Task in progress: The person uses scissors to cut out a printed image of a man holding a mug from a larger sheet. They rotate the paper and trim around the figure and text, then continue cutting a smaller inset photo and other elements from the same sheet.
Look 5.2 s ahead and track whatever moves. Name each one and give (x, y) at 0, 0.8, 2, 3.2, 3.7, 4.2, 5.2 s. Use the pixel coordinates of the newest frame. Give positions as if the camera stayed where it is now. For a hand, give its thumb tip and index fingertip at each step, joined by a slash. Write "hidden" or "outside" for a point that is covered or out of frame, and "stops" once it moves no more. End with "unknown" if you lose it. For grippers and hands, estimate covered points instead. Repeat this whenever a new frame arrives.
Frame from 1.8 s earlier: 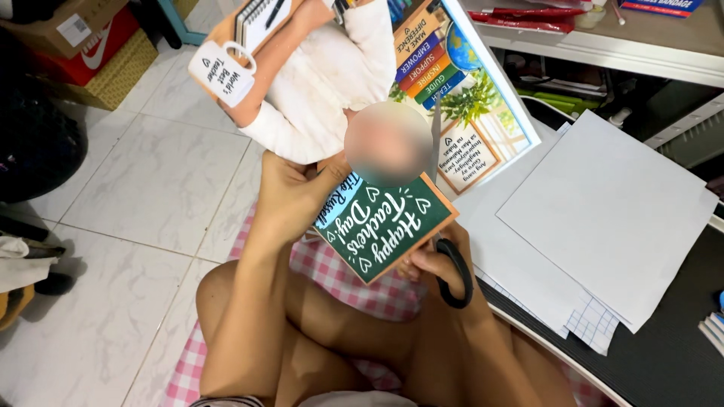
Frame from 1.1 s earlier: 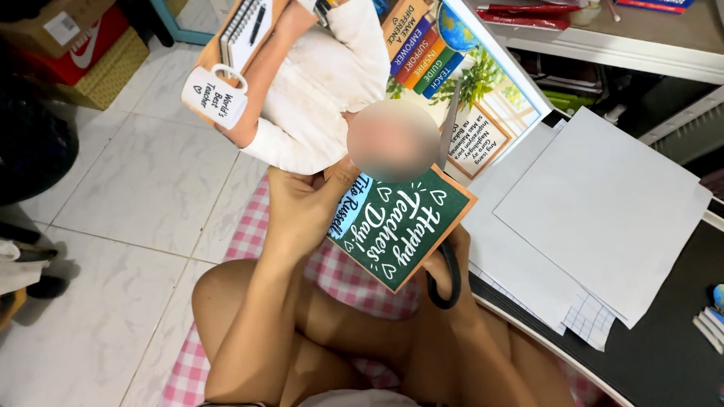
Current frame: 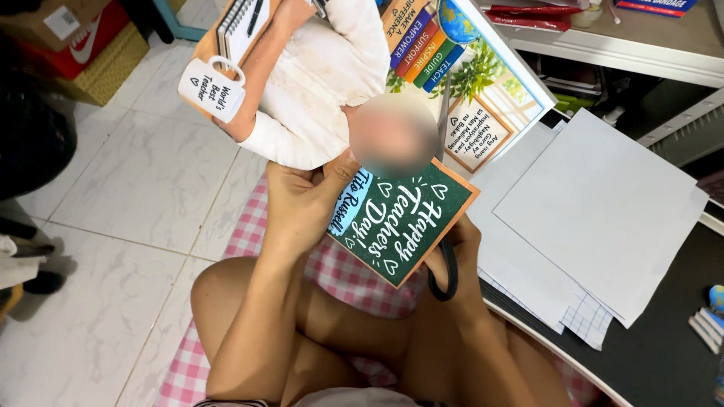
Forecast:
printed Teachers' Day photo sheet: (358, 81) (350, 84) (356, 83) (289, 95) (257, 108) (257, 118) (255, 123)
black-handled scissors: (440, 181) (432, 184) (429, 200) (367, 210) (321, 204) (313, 197) (309, 197)
left hand: (359, 151)/(357, 128) (353, 154)/(352, 132) (347, 152)/(349, 133) (278, 150)/(276, 112) (249, 153)/(254, 136) (248, 161)/(252, 134) (247, 166)/(251, 138)
right hand: (414, 236)/(421, 212) (410, 233)/(415, 204) (418, 245)/(426, 230) (356, 237)/(364, 210) (320, 230)/(316, 219) (307, 224)/(305, 206) (298, 219)/(306, 209)

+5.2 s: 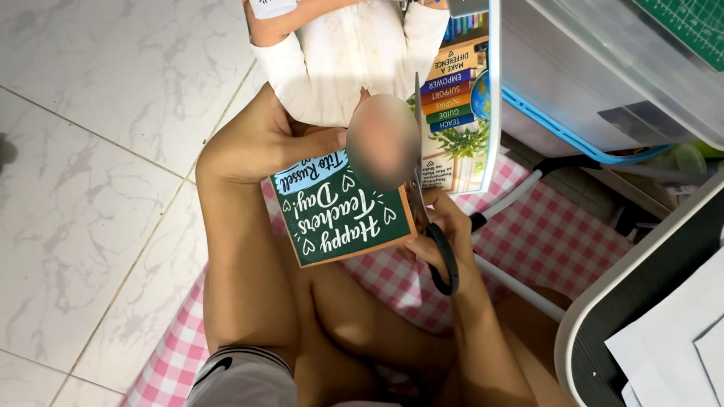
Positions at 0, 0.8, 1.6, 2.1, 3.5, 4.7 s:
printed Teachers' Day photo sheet: (366, 66) (368, 65) (370, 70) (371, 73) (375, 81) (477, 18)
black-handled scissors: (420, 199) (419, 197) (421, 198) (421, 198) (430, 202) (453, 170)
left hand: (344, 142)/(351, 89) (343, 141)/(346, 87) (345, 144)/(349, 86) (344, 149)/(350, 89) (349, 156)/(360, 103) (355, 110)/(350, 40)
right hand: (406, 234)/(408, 210) (403, 233)/(408, 212) (400, 228)/(407, 211) (405, 227)/(409, 209) (417, 230)/(418, 208) (421, 192)/(441, 167)

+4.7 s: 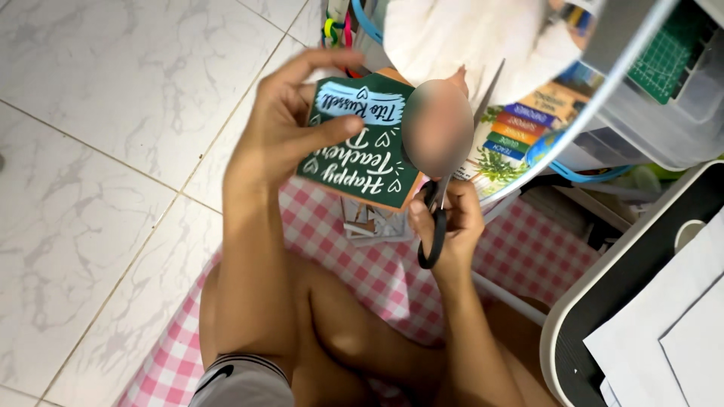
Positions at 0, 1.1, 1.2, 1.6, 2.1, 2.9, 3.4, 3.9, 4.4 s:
printed Teachers' Day photo sheet: (475, 51) (428, 72) (422, 73) (408, 82) (407, 84) (408, 100) (408, 105) (411, 107) (412, 95)
black-handled scissors: (443, 183) (434, 195) (433, 196) (427, 200) (427, 200) (427, 207) (427, 214) (428, 214) (429, 206)
left hand: (362, 124)/(360, 61) (358, 117)/(360, 101) (361, 109)/(361, 88) (357, 111)/(361, 72) (357, 112)/(363, 71) (353, 116)/(359, 71) (353, 121)/(362, 81) (355, 123)/(362, 80) (356, 116)/(361, 66)
right hand: (414, 202)/(433, 180) (425, 222)/(421, 201) (424, 224)/(419, 203) (422, 228)/(414, 207) (428, 230)/(416, 208) (430, 242)/(419, 214) (429, 248)/(419, 220) (437, 248)/(414, 217) (447, 246)/(412, 212)

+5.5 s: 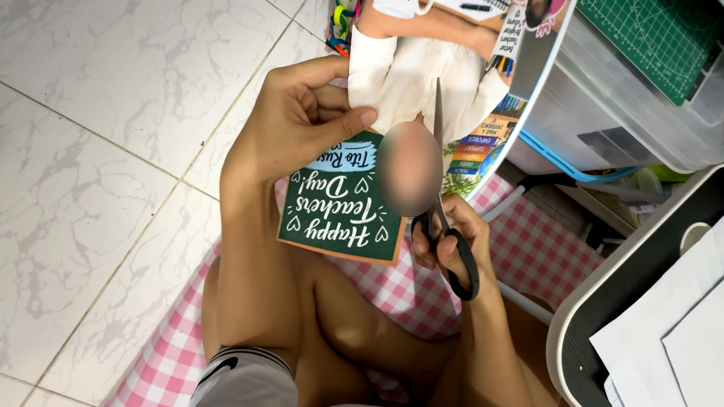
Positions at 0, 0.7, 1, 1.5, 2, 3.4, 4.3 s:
printed Teachers' Day photo sheet: (428, 90) (426, 102) (426, 105) (429, 112) (423, 116) (456, 80) (396, 127)
black-handled scissors: (438, 203) (439, 209) (440, 210) (441, 213) (440, 215) (491, 140) (444, 223)
left hand: (369, 115)/(377, 68) (364, 117)/(373, 72) (363, 119)/(374, 77) (369, 126)/(381, 85) (375, 123)/(381, 85) (408, 115)/(403, 90) (338, 113)/(331, 104)
right hand: (451, 246)/(425, 219) (445, 248)/(429, 217) (447, 254)/(430, 216) (452, 254)/(428, 215) (449, 256)/(430, 218) (472, 224)/(446, 170) (432, 238)/(433, 208)

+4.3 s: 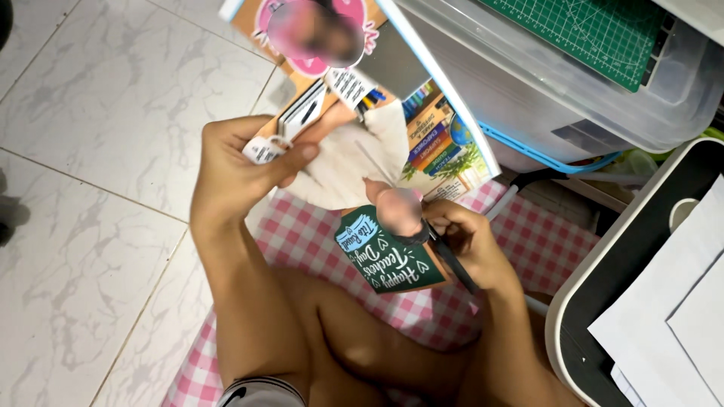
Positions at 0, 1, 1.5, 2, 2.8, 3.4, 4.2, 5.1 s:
printed Teachers' Day photo sheet: (364, 154) (375, 140) (397, 131) (406, 130) (401, 129) (402, 128) (402, 126) (370, 96)
black-handled scissors: (432, 235) (421, 166) (448, 141) (465, 121) (455, 121) (454, 119) (454, 116) (424, 118)
left hand: (310, 151)/(303, 144) (326, 138)/(320, 126) (346, 142)/(337, 146) (358, 144)/(352, 137) (353, 145)/(346, 137) (352, 142)/(347, 130) (348, 140)/(346, 123) (353, 119)/(333, 95)
right hand: (422, 251)/(421, 222) (418, 215)/(408, 190) (429, 221)/(424, 195) (427, 229)/(423, 202) (440, 226)/(440, 200) (451, 226)/(451, 202) (449, 225)/(450, 203) (408, 203)/(411, 188)

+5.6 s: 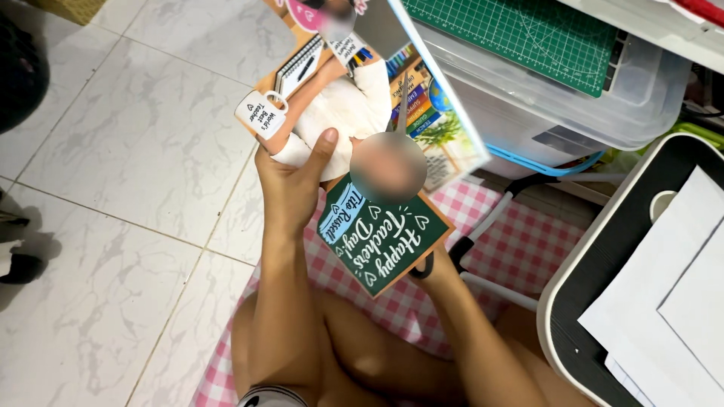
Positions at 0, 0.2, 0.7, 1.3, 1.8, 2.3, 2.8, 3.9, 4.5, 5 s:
printed Teachers' Day photo sheet: (351, 119) (352, 125) (361, 125) (359, 125) (360, 126) (357, 125) (357, 125) (367, 136) (367, 136) (379, 144)
black-handled scissors: (403, 130) (405, 159) (411, 153) (412, 151) (412, 153) (408, 154) (408, 154) (421, 165) (423, 165) (434, 167)
left hand: (331, 133)/(315, 108) (333, 137)/(322, 112) (343, 140)/(336, 111) (343, 140)/(333, 112) (344, 139)/(336, 111) (341, 139)/(331, 107) (341, 139)/(331, 107) (355, 149)/(349, 121) (356, 149)/(350, 122) (325, 161)/(324, 117)
right hand: (387, 239)/(390, 216) (397, 220)/(385, 196) (406, 181)/(394, 165) (419, 178)/(402, 163) (385, 192)/(393, 170) (397, 193)/(394, 174) (388, 198)/(393, 177) (386, 204)/(407, 189) (396, 208)/(413, 182) (411, 201)/(422, 188)

